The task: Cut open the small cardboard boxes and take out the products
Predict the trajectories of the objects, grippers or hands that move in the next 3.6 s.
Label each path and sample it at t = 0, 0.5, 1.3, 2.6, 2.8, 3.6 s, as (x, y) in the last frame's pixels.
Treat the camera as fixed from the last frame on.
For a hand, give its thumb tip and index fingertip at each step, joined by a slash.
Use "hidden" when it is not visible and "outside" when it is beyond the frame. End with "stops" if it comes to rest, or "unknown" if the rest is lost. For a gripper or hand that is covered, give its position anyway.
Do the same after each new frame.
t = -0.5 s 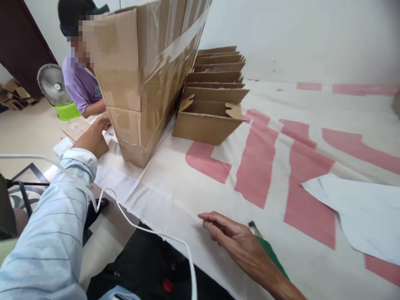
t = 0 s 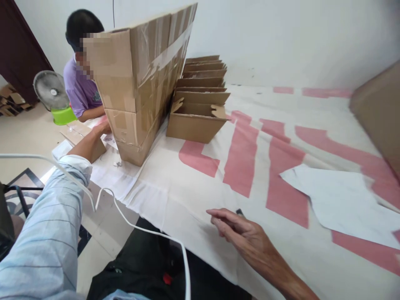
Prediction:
plain white paper sheet: (350, 204) (350, 204) (350, 204) (350, 204) (350, 204) (361, 186)
right hand: (211, 218)/(206, 216) (225, 235)/(219, 230) (223, 240)/(218, 234) (254, 239)/(257, 231) (263, 243)/(262, 233) (329, 211)/(333, 198)

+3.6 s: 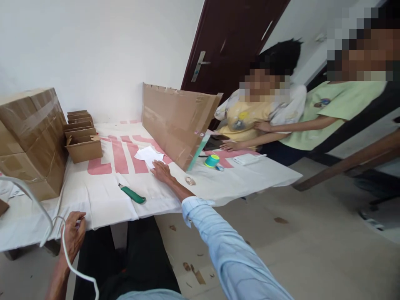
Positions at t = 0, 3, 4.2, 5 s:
plain white paper sheet: (152, 157) (165, 191) (163, 183) (163, 183)
small cardboard box: hidden outside (83, 203) (87, 202)
left hand: (83, 218)/(85, 217) outside (57, 214)/(52, 212) (74, 224)/(68, 192)
right hand: (153, 170)/(152, 165) (159, 206)/(159, 206) (141, 192)/(141, 187) (176, 177)/(176, 177)

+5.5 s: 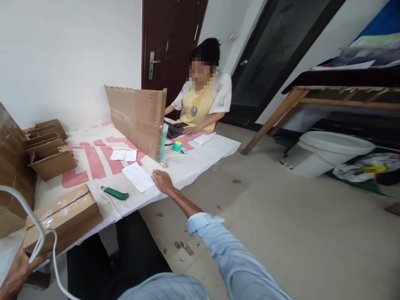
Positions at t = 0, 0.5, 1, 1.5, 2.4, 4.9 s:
small cardboard box: (63, 220) (69, 223) (76, 225) (82, 224) (89, 217) hidden
right hand: (153, 177)/(151, 176) (159, 167)/(161, 165) (167, 177)/(166, 176) (135, 184)/(135, 183) (110, 197)/(111, 195) (130, 172)/(131, 176)

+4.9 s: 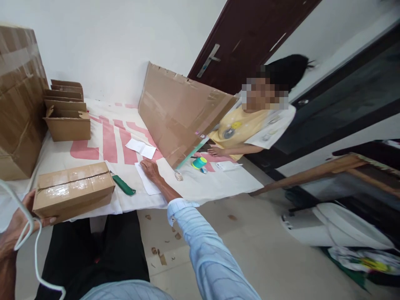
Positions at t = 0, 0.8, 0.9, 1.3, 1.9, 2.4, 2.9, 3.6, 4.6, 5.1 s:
plain white paper sheet: (148, 179) (150, 182) (150, 182) (148, 188) (152, 196) (153, 199) (153, 210) stops
small cardboard box: hidden hidden hidden (75, 193) (77, 190) (81, 198) (84, 202) (85, 203) (83, 206) (85, 203)
green utility knife: (123, 185) (123, 185) (123, 185) (123, 185) (123, 185) (123, 185) (126, 192) (114, 169) (68, 187) (82, 184)
right hand: (141, 163)/(140, 167) (139, 169)/(137, 170) (140, 170)/(136, 170) (141, 175)/(138, 172) (145, 180)/(143, 178) (149, 184)/(147, 181) (122, 192)/(123, 190) (114, 173)/(115, 172) (70, 186)/(76, 186) (83, 184)/(92, 183)

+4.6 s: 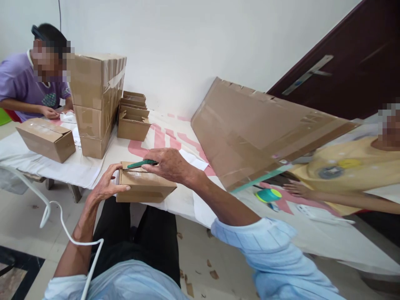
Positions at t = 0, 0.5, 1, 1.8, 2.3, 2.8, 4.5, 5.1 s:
small cardboard box: (144, 183) (146, 182) (145, 180) (140, 175) (140, 175) (141, 177) stops
green utility knife: (141, 164) (150, 165) (178, 167) (173, 179) (177, 183) (183, 189) stops
green can: hidden hidden hidden hidden (145, 173) (145, 173) (138, 178) (136, 178)
left hand: (130, 186)/(126, 167) (129, 185)/(126, 167) (127, 185)/(124, 161) (122, 182)/(117, 151) (118, 175)/(118, 154) (121, 182)/(119, 153) (118, 193)/(118, 154) (118, 200)/(115, 155)
right hand: (144, 164)/(145, 166) (151, 165)/(156, 168) (180, 168)/(181, 170) (172, 170)/(167, 166) (161, 180)/(155, 175) (159, 194)/(154, 196) (149, 181)/(146, 176) (138, 184)/(133, 177)

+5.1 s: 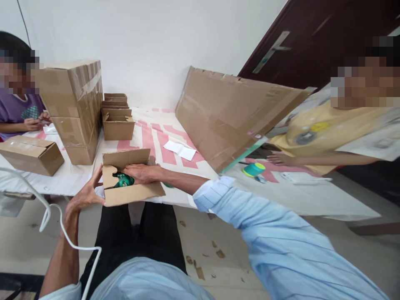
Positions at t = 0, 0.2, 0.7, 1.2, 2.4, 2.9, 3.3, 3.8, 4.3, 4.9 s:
small cardboard box: (132, 180) (132, 180) (130, 177) (135, 182) (138, 155) (148, 159) (148, 159) (148, 159) (148, 159) (140, 155)
green can: (126, 180) (125, 179) (129, 161) (128, 163) (100, 161) (103, 178) (103, 173) (117, 149) (114, 166) (93, 159)
left hand: (111, 204)/(103, 161) (115, 197)/(101, 160) (114, 189)/(104, 157) (114, 182)/(119, 149) (101, 181)/(92, 159) (100, 189)/(93, 175) (101, 186)/(93, 169) (114, 173)/(103, 141) (119, 185)/(111, 162) (103, 172)/(87, 160)
right hand: (131, 185)/(125, 179) (131, 186)/(125, 178) (144, 164)/(131, 151) (150, 156)/(130, 157) (135, 162)/(131, 147) (111, 184)/(109, 171) (114, 182)/(112, 165) (128, 166)/(132, 139) (122, 181)/(125, 157) (158, 161)/(152, 163)

